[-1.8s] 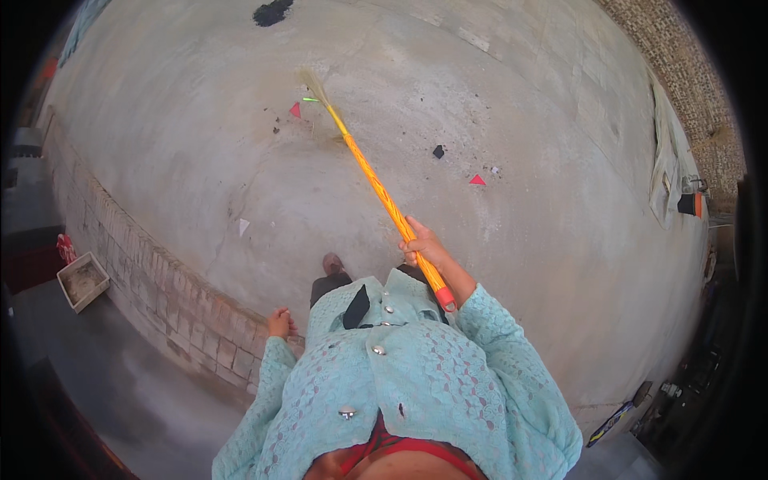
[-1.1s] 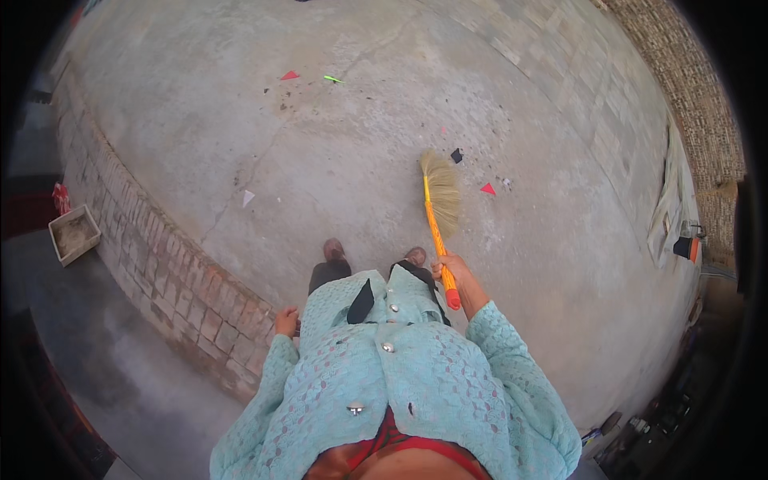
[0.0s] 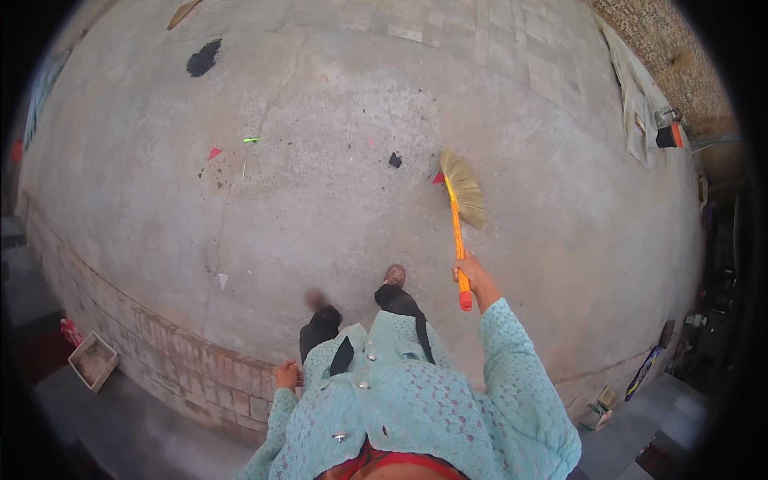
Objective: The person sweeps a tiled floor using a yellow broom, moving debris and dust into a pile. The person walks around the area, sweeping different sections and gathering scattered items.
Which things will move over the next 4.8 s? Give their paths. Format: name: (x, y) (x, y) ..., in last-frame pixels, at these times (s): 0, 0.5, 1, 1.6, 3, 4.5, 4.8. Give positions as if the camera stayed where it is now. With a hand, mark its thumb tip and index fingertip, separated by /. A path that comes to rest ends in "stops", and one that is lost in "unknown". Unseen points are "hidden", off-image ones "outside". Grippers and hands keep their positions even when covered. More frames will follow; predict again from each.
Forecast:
yellow broom with orange handle: (457, 222) (324, 200) (486, 215) (383, 184) (421, 126) (428, 87) (489, 123)
red paper triangle: (439, 179) (237, 151) (221, 150) (221, 150) hidden hidden hidden
left hand: (296, 365)/(296, 360) (286, 359)/(287, 354) (293, 354)/(293, 350) (295, 343)/(294, 339) (331, 253)/(330, 252) (338, 257)/(337, 256) (343, 259)/(341, 258)
right hand: (454, 264)/(460, 251) (354, 259)/(359, 226) (479, 263)/(486, 247) (403, 232)/(401, 209) (442, 159)/(436, 151) (481, 141)/(475, 122) (511, 166)/(506, 156)

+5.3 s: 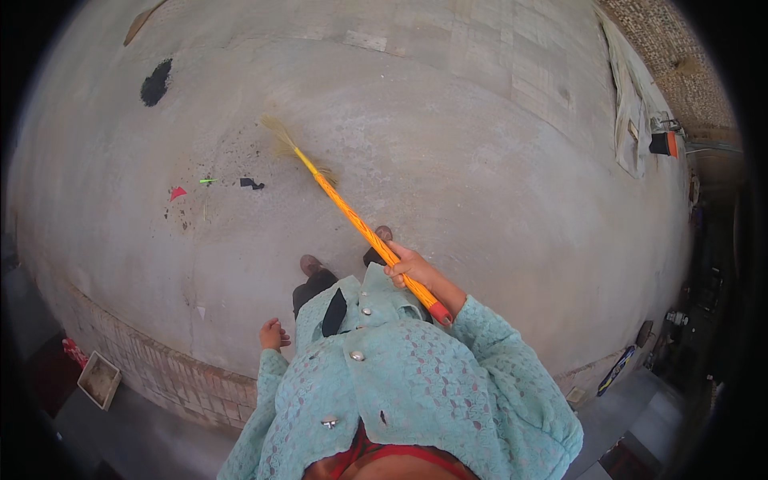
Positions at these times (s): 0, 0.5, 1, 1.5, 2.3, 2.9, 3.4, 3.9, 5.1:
yellow broom with orange handle: (348, 212) (500, 199) (423, 153) (364, 72) (358, 47) outside outside outside outside
left hand: (278, 323)/(278, 319) (276, 295)/(275, 290) (286, 314)/(283, 309) (297, 228)/(298, 226) (301, 202)/(299, 203) (309, 149)/(309, 151) (297, 133)/(297, 139) (285, 107)/(285, 113) (282, 63)/(283, 68)
right hand: (392, 273)/(389, 242) (490, 250)/(497, 236) (424, 196)/(426, 186) (424, 132)/(423, 108) (393, 64)/(385, 60) outside (365, 4)/(361, 4) outside outside

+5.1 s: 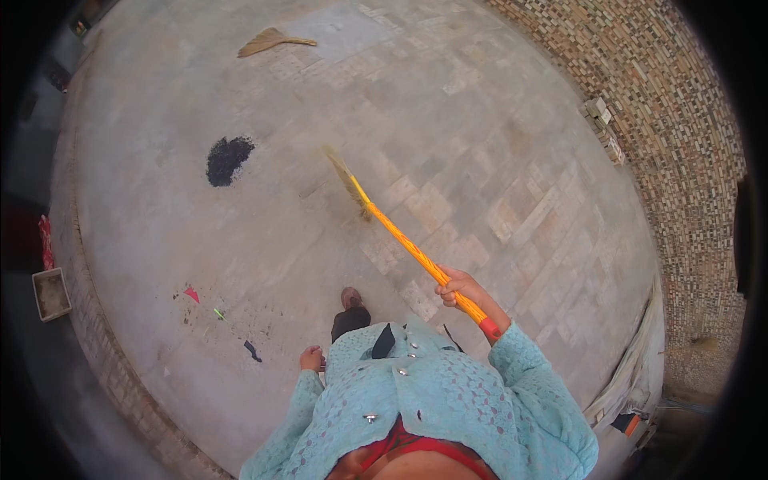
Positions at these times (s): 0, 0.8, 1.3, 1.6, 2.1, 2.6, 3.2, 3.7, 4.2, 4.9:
yellow broom with orange handle: (400, 236) (511, 193) (469, 119) (528, 124) (572, 159) (509, 80) (522, 41) (513, 46) (473, 42) (444, 24)
left hand: (319, 350)/(319, 348) (310, 308)/(308, 307) (348, 221)/(346, 222) (363, 164)/(362, 165) (374, 135)/(371, 138) (404, 130)/(398, 134) (413, 93)/(408, 97) (452, 112)/(448, 116) (457, 77)/(452, 81) (464, 50)/(460, 54)
right hand: (445, 290)/(436, 266) (504, 214)/(506, 211) (498, 151)/(488, 145) (538, 151)/(536, 149) (567, 160)/(567, 160) (520, 96)/(518, 96) (537, 57)/(536, 57) (521, 54)/(520, 54) (493, 48)/(487, 49) (478, 23)/(466, 26)

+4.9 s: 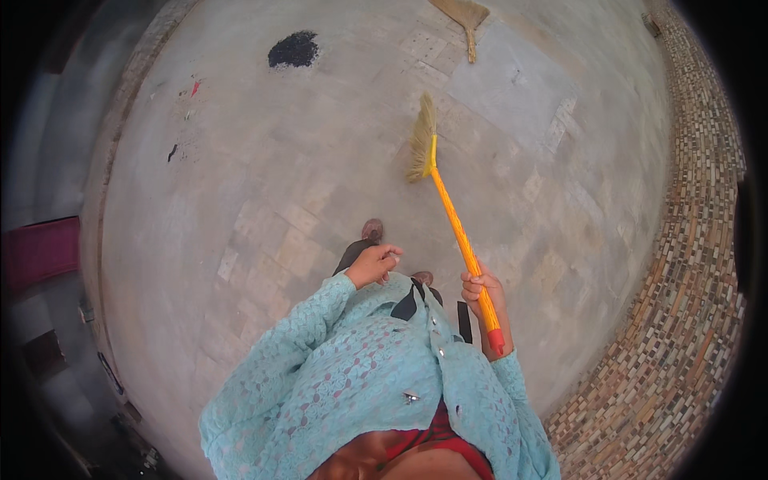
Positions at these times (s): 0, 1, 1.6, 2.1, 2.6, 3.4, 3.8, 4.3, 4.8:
yellow broom with orange handle: (452, 216) (463, 247) (356, 151) (280, 110) (208, 135) (229, 114) (195, 130) (226, 116) (192, 80)
left hand: (395, 260)/(398, 255) (404, 271)/(406, 267) (369, 214)/(376, 212) (281, 140)/(284, 141) (239, 176)/(239, 178) (266, 122)/(268, 124) (230, 155)/(235, 158) (269, 121)/(270, 124) (209, 106)/(217, 105)
right hand: (477, 279)/(473, 256) (466, 274)/(467, 267) (365, 194)/(372, 183) (418, 180)/(417, 180) (388, 102)/(387, 104) (345, 60)/(343, 62) (340, 60)/(337, 65) (358, 55)/(356, 58) (359, 51)/(362, 53)

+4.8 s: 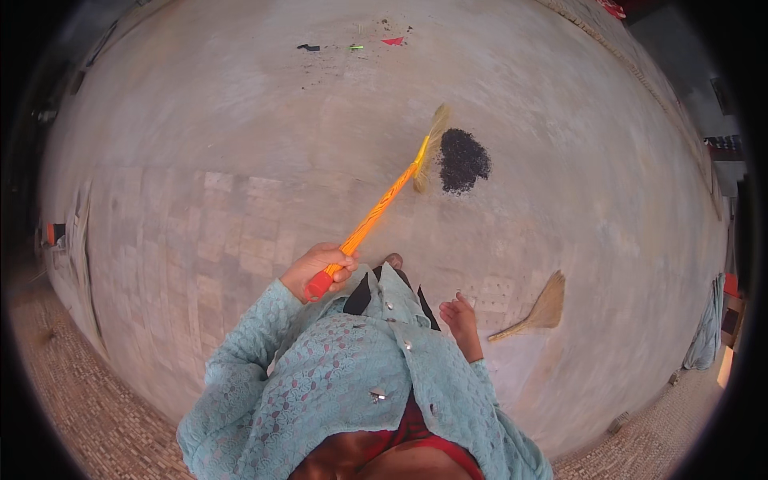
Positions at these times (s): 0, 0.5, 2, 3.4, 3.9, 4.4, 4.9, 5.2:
yellow broom with orange handle: (384, 202) (371, 204) (249, 96) (417, 51) (312, 64) (370, 42) (274, 30) (264, 60)
left hand: (352, 258)/(357, 257) (354, 254)/(358, 256) (250, 138)/(253, 141) (252, 147)/(256, 150) (246, 159)/(247, 163) (240, 194)/(242, 198) (223, 142)/(226, 143) (195, 158)/(198, 160)
right hand: (455, 303)/(458, 295) (455, 282)/(453, 273) (315, 127)/(314, 139) (427, 68)/(423, 70) (343, 83)/(339, 86) (392, 57)/(388, 60) (299, 40)/(297, 42) (284, 63)/(279, 68)

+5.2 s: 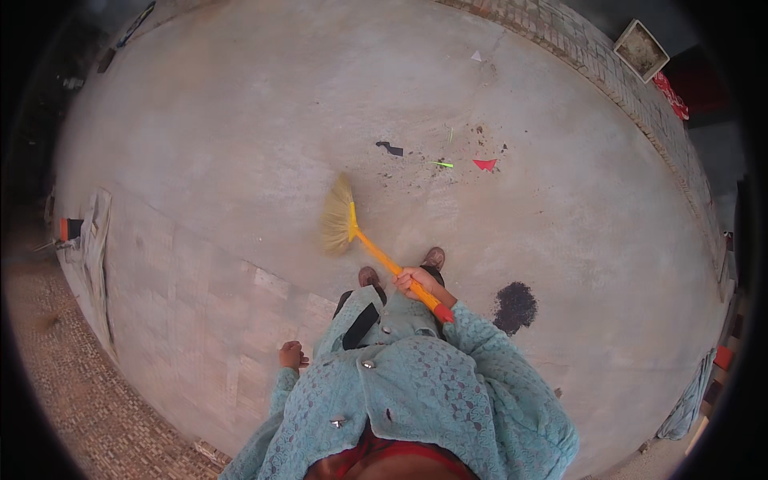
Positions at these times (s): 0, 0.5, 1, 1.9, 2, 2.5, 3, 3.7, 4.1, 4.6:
yellow broom with orange handle: (377, 252) (520, 231) (419, 208) (530, 201) (535, 205) (428, 213) (522, 225) (461, 189) (516, 156) (412, 110)
red paper triangle: (485, 164) (495, 161) (496, 150) (507, 162) (507, 162) (512, 166) stops
black scrap: (390, 148) (390, 148) (441, 151) (536, 165) (542, 166) stops
left hand: (299, 344)/(300, 341) (322, 309)/(322, 306) (318, 333)/(318, 331) (323, 329)/(324, 326) (325, 328)/(325, 325) (322, 330)/(323, 326) (331, 318)/(331, 315) (333, 301)/(333, 300) (328, 279)/(329, 279) (310, 232)/(312, 233)
right hand: (405, 274)/(397, 275) (523, 263)/(520, 254) (461, 281)/(450, 267) (527, 227)/(528, 216) (534, 235)/(535, 220) (448, 247)/(444, 238) (526, 248)/(525, 240) (490, 222)/(482, 210) (521, 184)/(522, 176) (449, 151)/(441, 136)

